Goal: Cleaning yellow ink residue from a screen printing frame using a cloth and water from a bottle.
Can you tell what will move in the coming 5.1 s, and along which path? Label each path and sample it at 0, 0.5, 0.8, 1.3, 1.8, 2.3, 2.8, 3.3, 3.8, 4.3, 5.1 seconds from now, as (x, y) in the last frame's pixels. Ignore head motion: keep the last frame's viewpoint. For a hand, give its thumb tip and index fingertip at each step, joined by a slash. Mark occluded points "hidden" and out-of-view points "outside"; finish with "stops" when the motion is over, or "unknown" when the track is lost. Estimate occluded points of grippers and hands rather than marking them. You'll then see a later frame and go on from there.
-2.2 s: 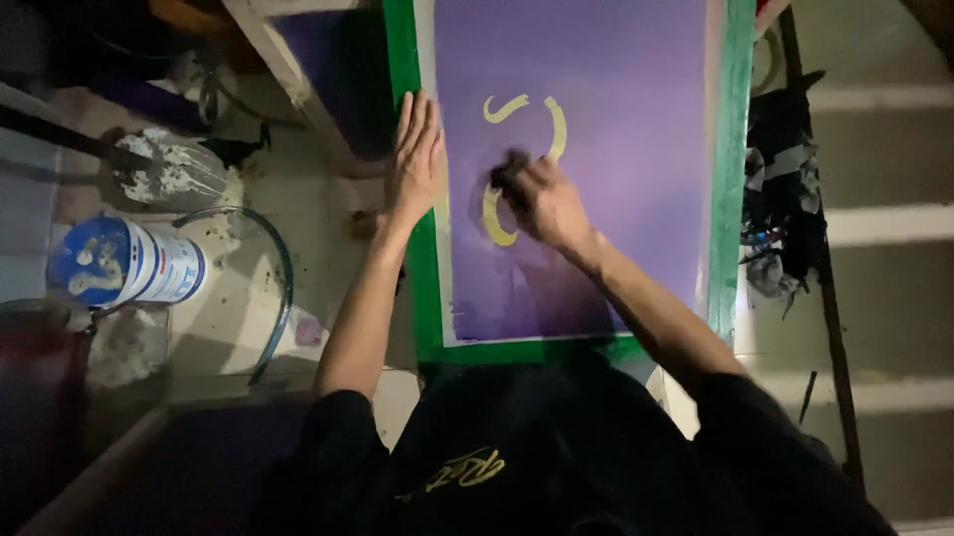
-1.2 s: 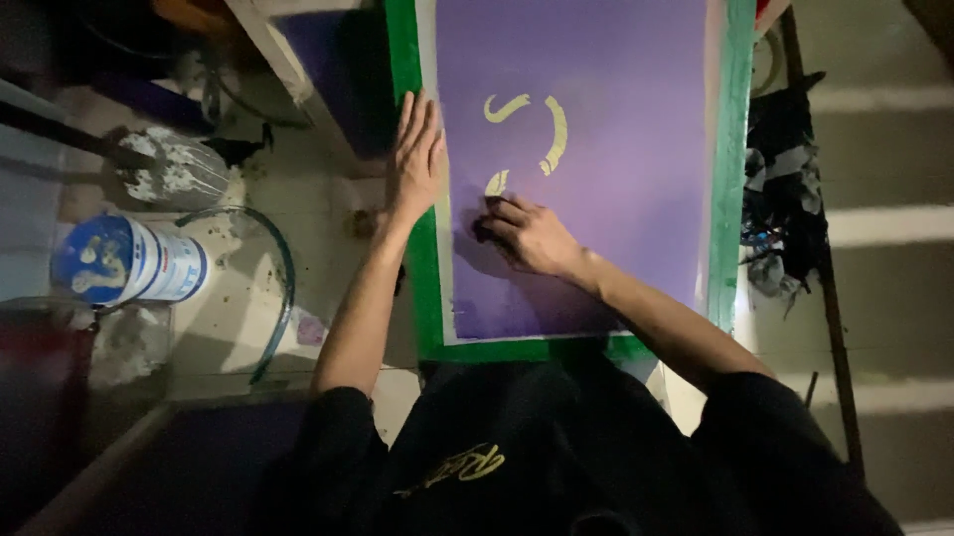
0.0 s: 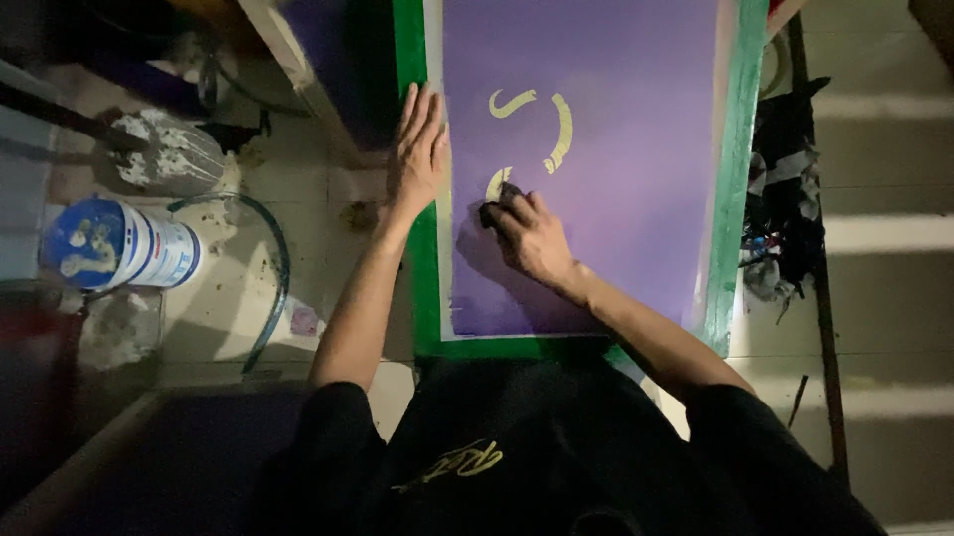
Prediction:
small dark cloth: (499, 207) (494, 236) (502, 211) (500, 174) (492, 148) (504, 139) (500, 227) (510, 155) (502, 221) (517, 227) (585, 120)
right hand: (494, 230)/(489, 212) (491, 253)/(481, 241) (502, 227)/(498, 216) (509, 193)/(496, 184) (485, 171)/(480, 163) (494, 164)/(489, 161) (497, 240)/(487, 233) (501, 180)/(496, 166) (507, 228)/(505, 227) (515, 239)/(507, 229) (568, 144)/(566, 132)

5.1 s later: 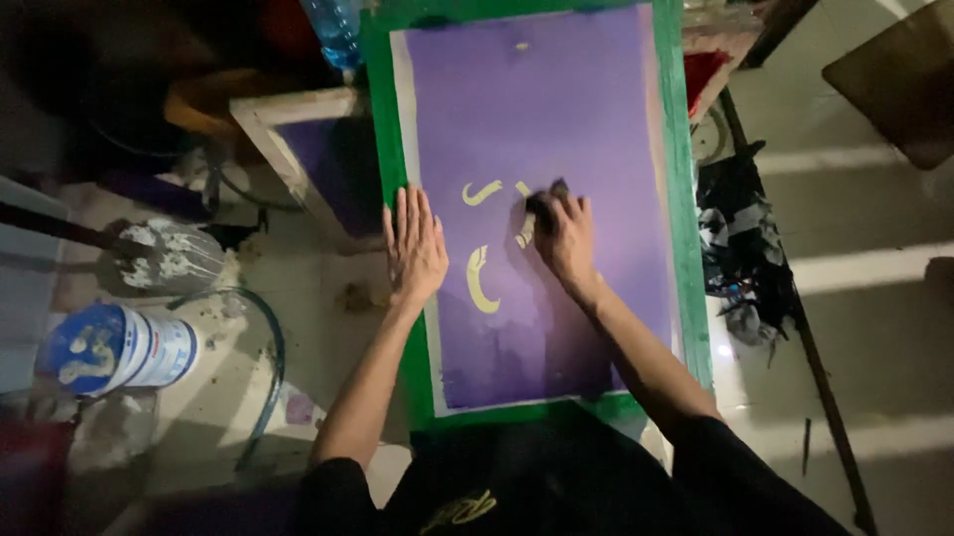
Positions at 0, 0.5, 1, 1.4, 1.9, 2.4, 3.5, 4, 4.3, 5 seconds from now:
small dark cloth: (546, 201) (534, 221) (534, 187) (535, 159) (506, 149) (458, 151) (430, 156) (434, 151) (486, 196) (507, 175)
left hand: (438, 223)/(424, 195) (438, 221)/(424, 194) (439, 222)/(424, 194) (439, 222)/(422, 193) (437, 221)/(422, 192) (433, 225)/(422, 195) (406, 240)/(407, 208) (407, 249)/(412, 232) (412, 238)/(419, 218) (434, 232)/(432, 200)
right hand: (533, 222)/(530, 212) (531, 229)/(526, 218) (531, 200)/(525, 191) (521, 181)/(518, 171) (497, 176)/(496, 165) (448, 183)/(453, 170) (423, 186)/(422, 173) (418, 186)/(426, 173) (482, 211)/(483, 205) (493, 196)/(486, 188)

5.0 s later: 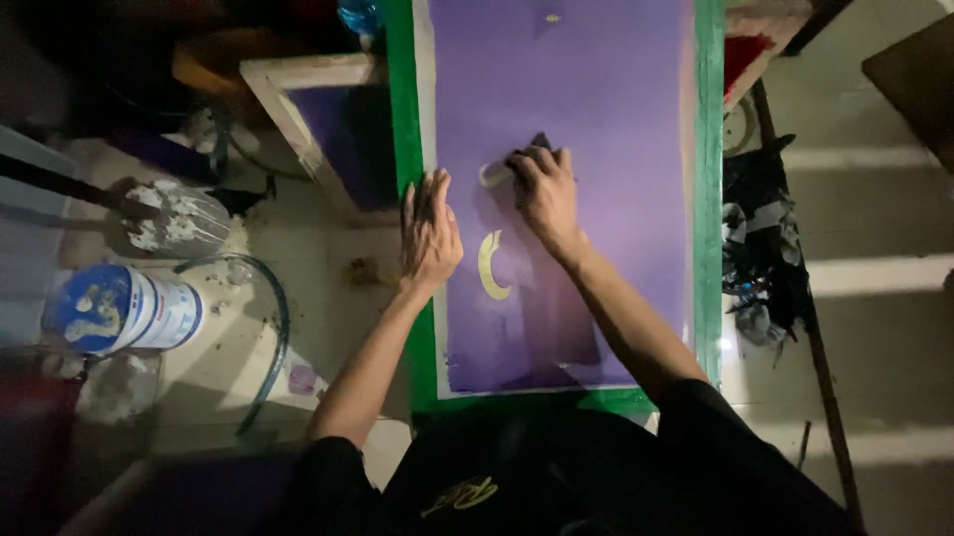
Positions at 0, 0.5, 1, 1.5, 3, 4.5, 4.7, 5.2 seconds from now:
small dark cloth: (529, 156) (511, 172) (507, 171) (485, 189) (556, 198) (571, 210) (560, 218) (566, 210)
left hand: (450, 213)/(449, 178) (451, 214)/(449, 177) (447, 214)/(446, 175) (435, 216)/(432, 178) (488, 233)/(480, 191) (481, 226)/(477, 189) stops
right hand: (512, 178)/(506, 169) (499, 182)/(496, 183) (493, 188)/(489, 189) (477, 207)/(468, 203) (540, 210)/(532, 205) (550, 223)/(544, 220) (544, 229)/(539, 228) (547, 222)/(541, 222)

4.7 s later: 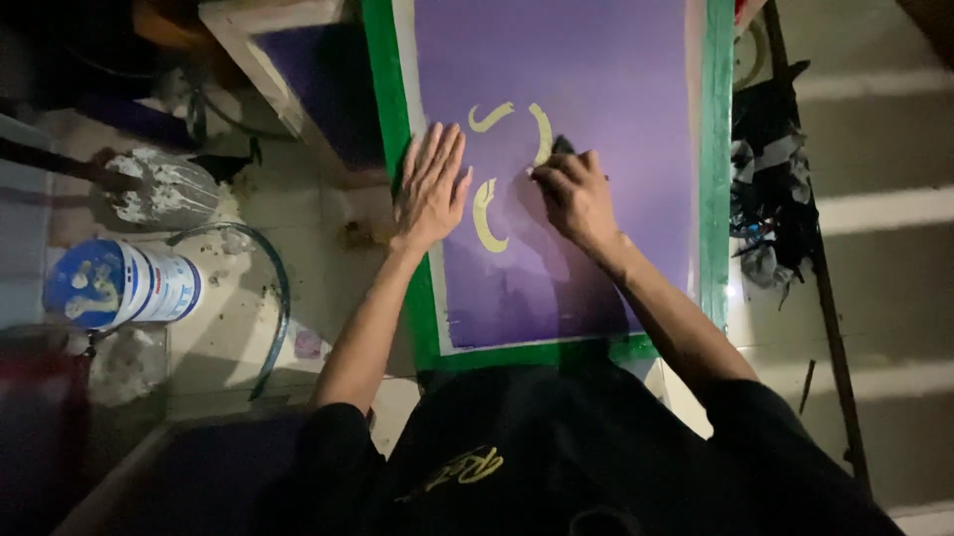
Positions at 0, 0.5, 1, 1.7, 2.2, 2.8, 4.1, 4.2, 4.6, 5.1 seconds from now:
small dark cloth: (555, 161) (561, 152) (574, 125) (548, 101) (506, 103) (487, 160) (523, 218) (512, 236) (505, 220) (485, 201)
left hand: (471, 175)/(464, 134) (470, 177)/(465, 134) (471, 176)/(464, 134) (468, 176)/(462, 135) (463, 172)/(460, 159) (443, 161)/(440, 131) (454, 178)/(441, 143) (455, 177)/(442, 141) (451, 176)/(442, 141) (445, 176)/(441, 142)
right hand: (538, 174)/(533, 173) (541, 166)/(534, 166) (552, 148)/(546, 148) (535, 114)/(531, 111) (495, 114)/(497, 120) (480, 174)/(486, 175) (514, 244)/(507, 233) (510, 250)/(503, 241) (496, 243)/(490, 236) (477, 219)/(475, 214)

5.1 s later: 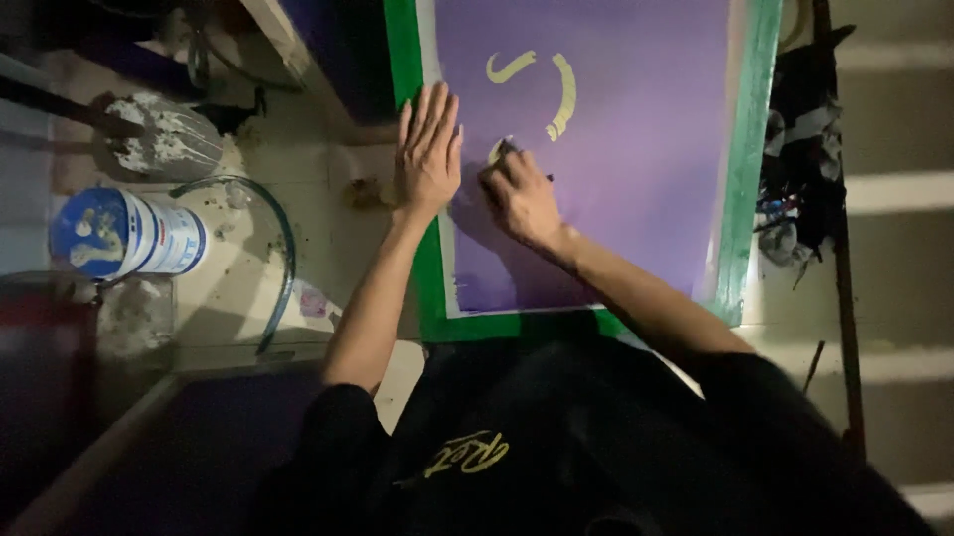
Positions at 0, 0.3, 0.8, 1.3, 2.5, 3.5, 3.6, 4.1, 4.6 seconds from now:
small dark cloth: (499, 164) (543, 153) (584, 222) (580, 218) (562, 270) (519, 307) (580, 280) (648, 215) (623, 114)
left hand: (458, 134)/(456, 97) (467, 138)/(459, 101) (488, 144)/(457, 100) (496, 159)/(483, 117) stops
right hand: (491, 183)/(489, 177) (526, 182)/(527, 174) (584, 246)/(572, 224) (571, 253)/(555, 233) (578, 306)/(556, 288) (544, 332)/(528, 316) (593, 323)/(578, 290) (662, 251)/(640, 234) (619, 145)/(601, 123)

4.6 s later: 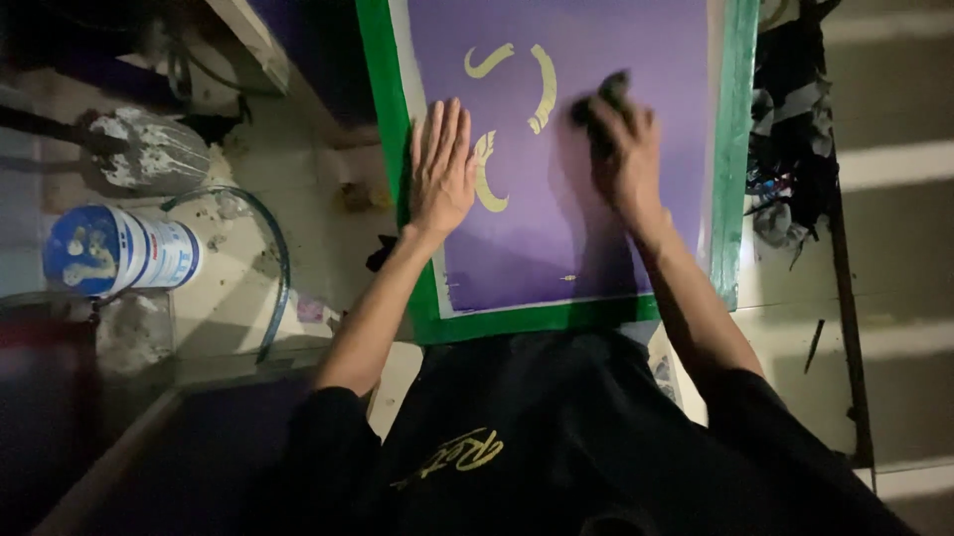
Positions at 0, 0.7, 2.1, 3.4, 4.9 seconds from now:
small dark cloth: (602, 103) (568, 26) (581, 39) (473, 145) (528, 27)
left hand: (477, 154)/(466, 113) (510, 190)/(502, 153) (498, 103)/(485, 62) (399, 143)/(401, 105) (508, 162)/(496, 123)
right hand: (599, 134)/(581, 113) (549, 48)/(551, 34) (554, 72)/(564, 45) (463, 172)/(456, 168) (519, 40)/(515, 34)

